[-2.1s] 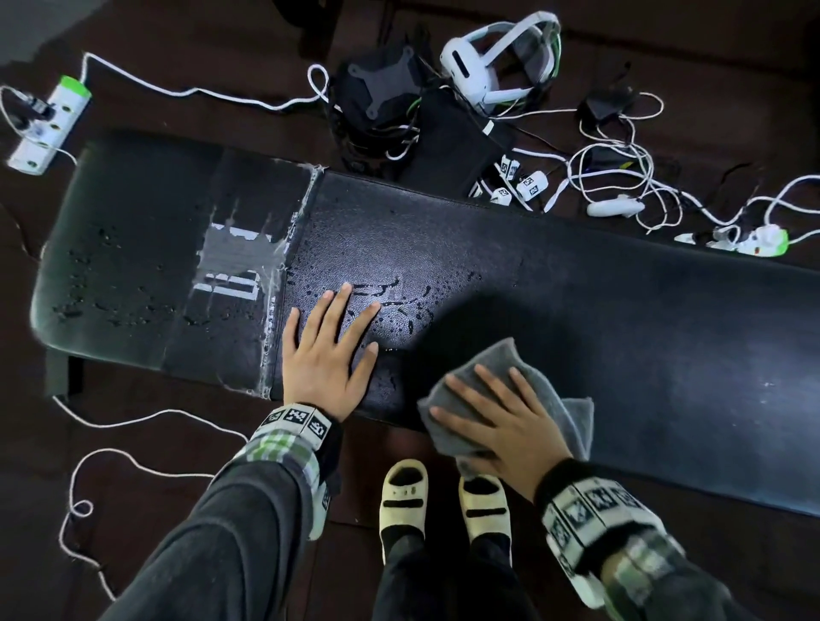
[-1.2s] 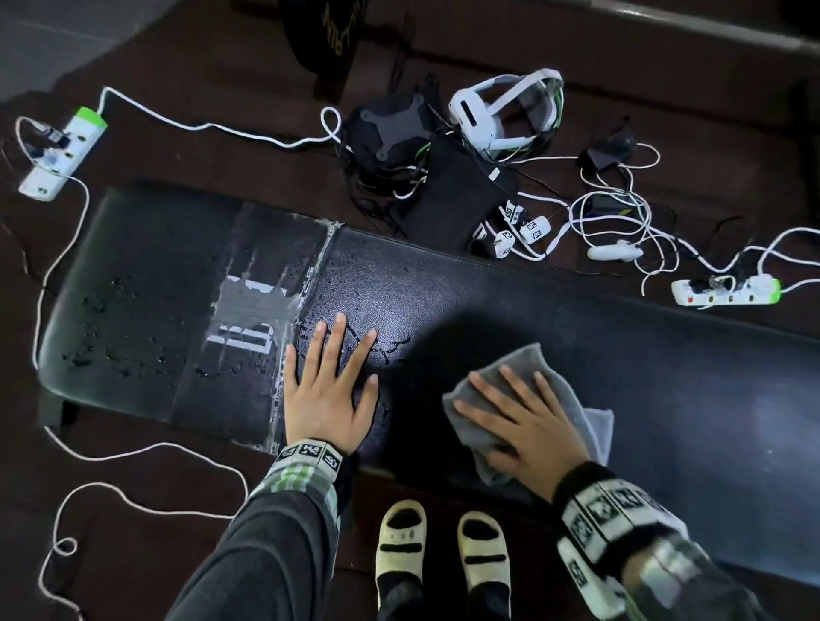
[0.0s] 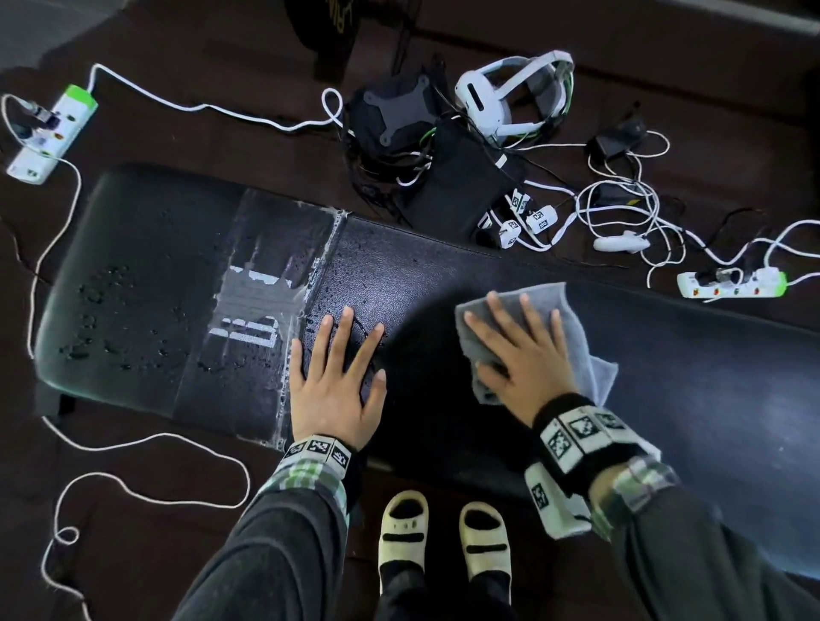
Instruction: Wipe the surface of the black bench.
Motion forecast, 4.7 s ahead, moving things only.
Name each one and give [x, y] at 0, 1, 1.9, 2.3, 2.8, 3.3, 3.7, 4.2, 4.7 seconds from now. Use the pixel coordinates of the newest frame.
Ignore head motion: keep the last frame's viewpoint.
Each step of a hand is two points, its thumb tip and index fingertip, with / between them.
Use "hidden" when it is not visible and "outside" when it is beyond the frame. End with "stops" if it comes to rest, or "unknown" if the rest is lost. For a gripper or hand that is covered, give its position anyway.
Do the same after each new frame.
gray cleaning cloth: [527, 344] [500, 277] [551, 291] [480, 284] [576, 283] [403, 244] [514, 269] [402, 248] [421, 251]
left hand: [378, 374]/[376, 325] [372, 370]/[351, 321] [371, 370]/[351, 320] [372, 367]/[351, 320] [308, 354]/[277, 317] [308, 356]/[278, 319] stops
right hand: [477, 370]/[469, 319] [453, 292]/[444, 254] [501, 310]/[492, 271] [430, 313]/[414, 272] [546, 278]/[540, 261] [371, 241]/[370, 209] [486, 269]/[479, 245] [381, 260]/[371, 213] [388, 242]/[395, 216]

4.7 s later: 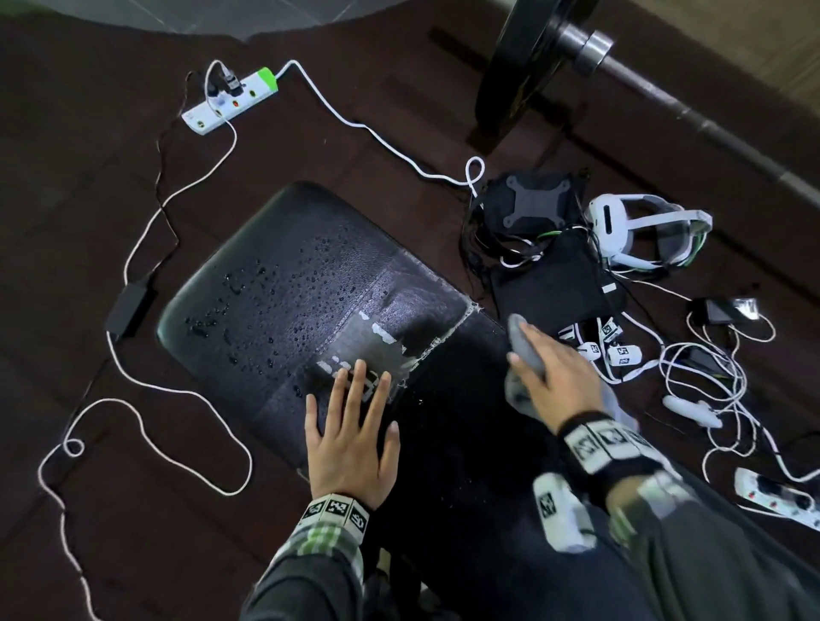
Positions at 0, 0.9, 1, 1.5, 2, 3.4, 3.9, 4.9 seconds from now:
gray cleaning cloth: [536, 374] [509, 387] [518, 416] [516, 385] [566, 459] [528, 483] [512, 513] [440, 474]
left hand: [390, 424]/[381, 376] [388, 423]/[382, 377] [387, 422]/[381, 376] [387, 422]/[383, 375] [337, 416]/[335, 377] [336, 417]/[337, 373] [313, 419]/[314, 372] [314, 418]/[313, 371]
right hand: [512, 356]/[519, 325] [457, 403]/[452, 356] [478, 451]/[456, 400] [461, 391]/[465, 347] [507, 470]/[513, 411] [490, 522]/[480, 442] [481, 576]/[456, 501] [393, 512]/[393, 448]

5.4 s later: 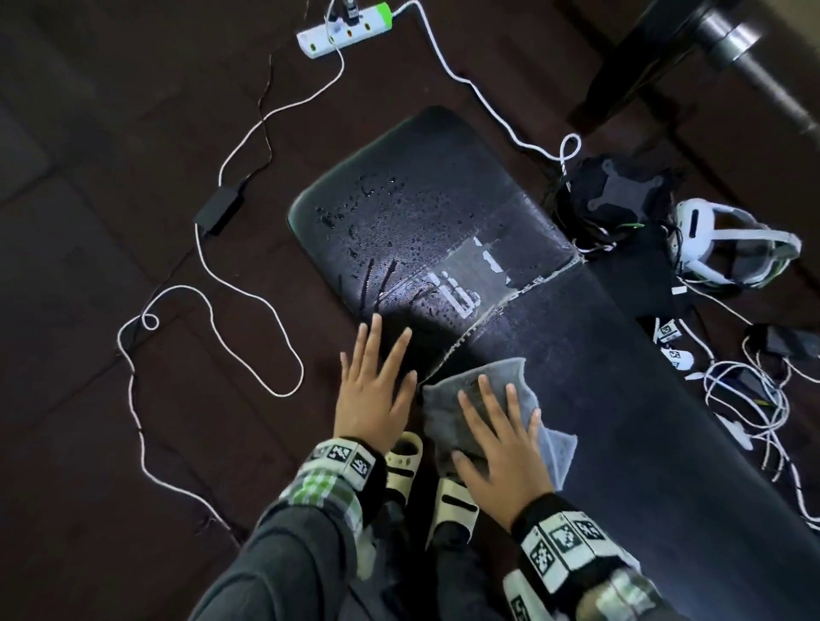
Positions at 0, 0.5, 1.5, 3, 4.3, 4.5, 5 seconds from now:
gray cleaning cloth: [491, 425] [493, 422] [466, 425] [443, 380] [443, 353] [420, 345] [488, 297]
left hand: [414, 373]/[405, 328] [519, 425]/[464, 410] [459, 407]/[408, 398] [460, 377]/[437, 339] [467, 352]/[450, 313] [439, 337]/[415, 307] [524, 292]/[507, 260]
right hand: [454, 454]/[460, 393] [536, 393]/[542, 346] [555, 402]/[559, 354] [553, 382]/[607, 310] [562, 385]/[610, 313] [587, 385]/[651, 326] [587, 384]/[651, 327]

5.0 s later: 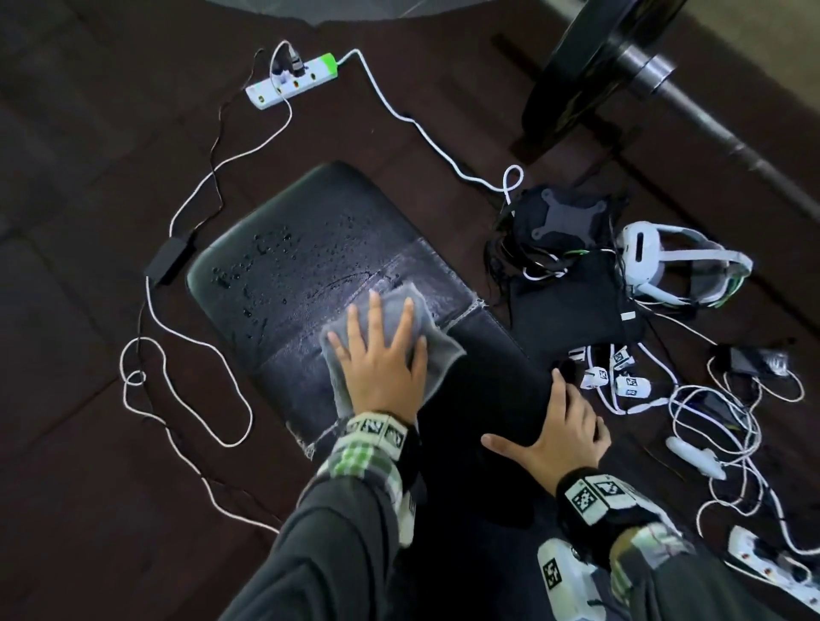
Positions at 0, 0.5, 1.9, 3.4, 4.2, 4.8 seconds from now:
gray cleaning cloth: [388, 348] [352, 342] [398, 332] [459, 298] [463, 314] [448, 320]
left hand: [422, 342]/[408, 309] [381, 323]/[362, 292] [427, 318]/[407, 285] [497, 297]/[464, 291] [494, 311]/[483, 292] [324, 286]/[319, 253]
right hand: [483, 438]/[558, 371] [486, 438]/[558, 371] [516, 446]/[587, 398] [522, 446]/[585, 400] [522, 444]/[583, 402] [429, 337]/[477, 289]

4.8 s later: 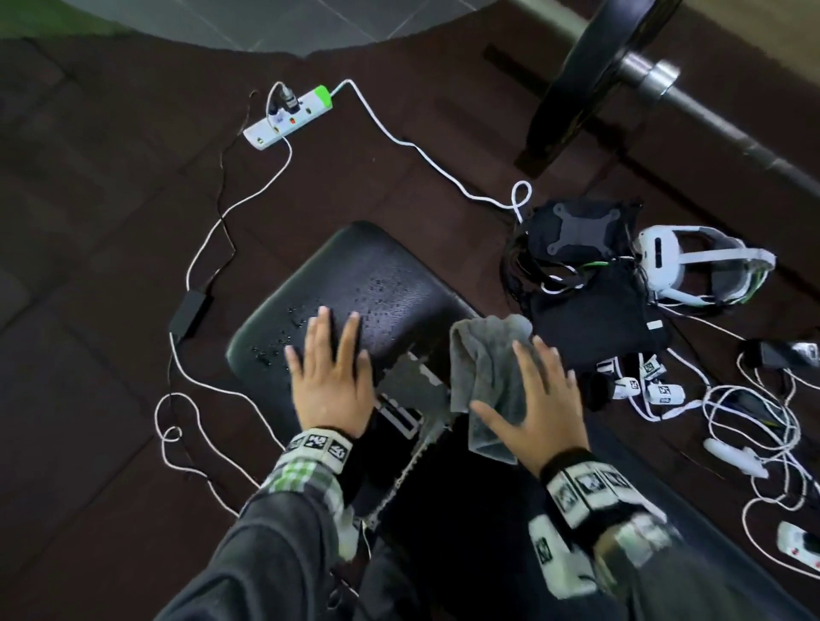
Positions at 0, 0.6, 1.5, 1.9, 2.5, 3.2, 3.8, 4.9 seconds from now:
gray cleaning cloth: [492, 382] [453, 366] [433, 320] [388, 322] [381, 321] [371, 356] [354, 402] [301, 371]
left hand: [363, 356]/[352, 320] [287, 338]/[274, 308] [287, 343]/[274, 312] [287, 342]/[273, 313] [287, 343]/[273, 312] [317, 354]/[291, 325] [391, 413]/[371, 375] [324, 356]/[306, 336]
right hand: [477, 404]/[516, 344] [436, 375]/[422, 336] [425, 328]/[401, 297] [377, 347]/[346, 327] [365, 352]/[337, 326] [386, 347]/[374, 304] [457, 348]/[471, 308] [448, 352]/[469, 309]

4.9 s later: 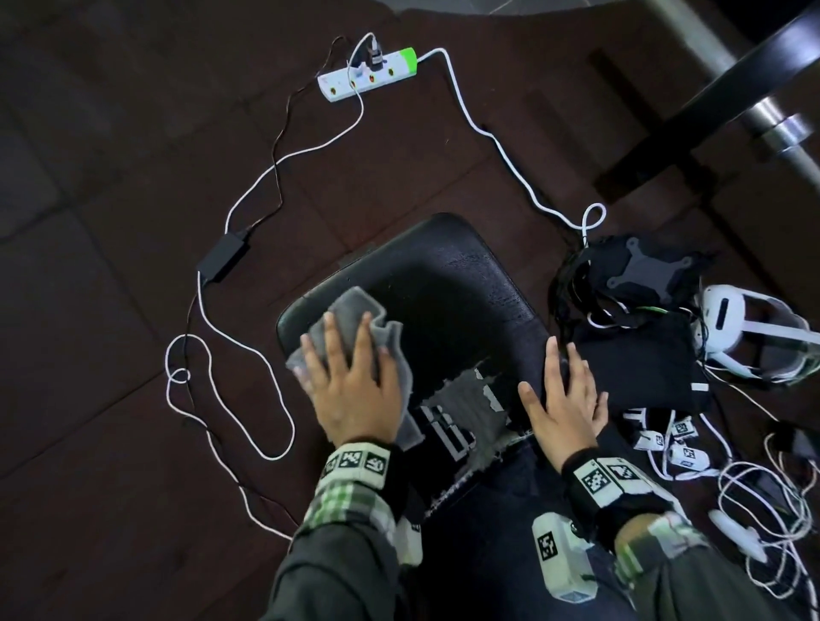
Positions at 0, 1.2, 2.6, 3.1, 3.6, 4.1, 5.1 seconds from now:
gray cleaning cloth: [356, 361] [390, 357] [375, 392] [331, 354] [398, 251] [393, 283] [453, 253]
left hand: [386, 352]/[367, 324] [437, 353]/[416, 317] [427, 395]/[411, 356] [365, 344]/[339, 321] [445, 235]/[421, 214] [433, 284]/[427, 257] [503, 262]/[496, 246]

